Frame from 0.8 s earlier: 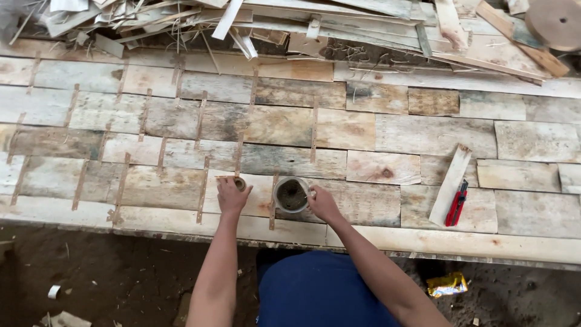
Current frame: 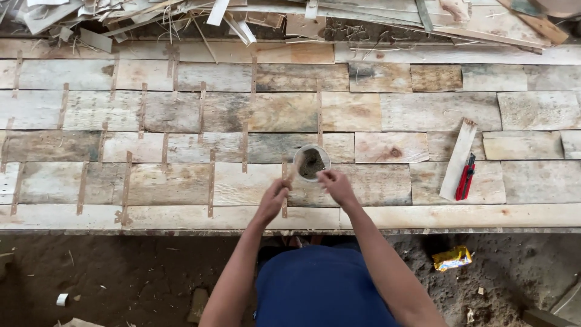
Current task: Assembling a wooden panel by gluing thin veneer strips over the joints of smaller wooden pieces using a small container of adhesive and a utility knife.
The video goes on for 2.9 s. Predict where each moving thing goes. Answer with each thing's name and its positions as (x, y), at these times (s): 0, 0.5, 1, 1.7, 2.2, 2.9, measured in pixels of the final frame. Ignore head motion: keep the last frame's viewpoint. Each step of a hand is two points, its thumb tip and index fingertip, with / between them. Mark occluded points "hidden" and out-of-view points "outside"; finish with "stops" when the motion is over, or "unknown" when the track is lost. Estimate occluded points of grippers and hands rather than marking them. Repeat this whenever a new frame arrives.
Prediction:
small roll of brown tape: (283, 186) (309, 205) (307, 212) (307, 205) (309, 200) (309, 198)
left hand: (287, 189)/(292, 189) (301, 216)/(305, 216) (304, 221)/(307, 209) (302, 212)/(308, 202) (317, 203)/(309, 193) (316, 201)/(314, 193)
right hand: (319, 175)/(318, 174) (303, 207)/(305, 203) (311, 211)/(314, 206) (312, 205)/(313, 200) (318, 201)/(318, 195) (314, 203)/(313, 201)

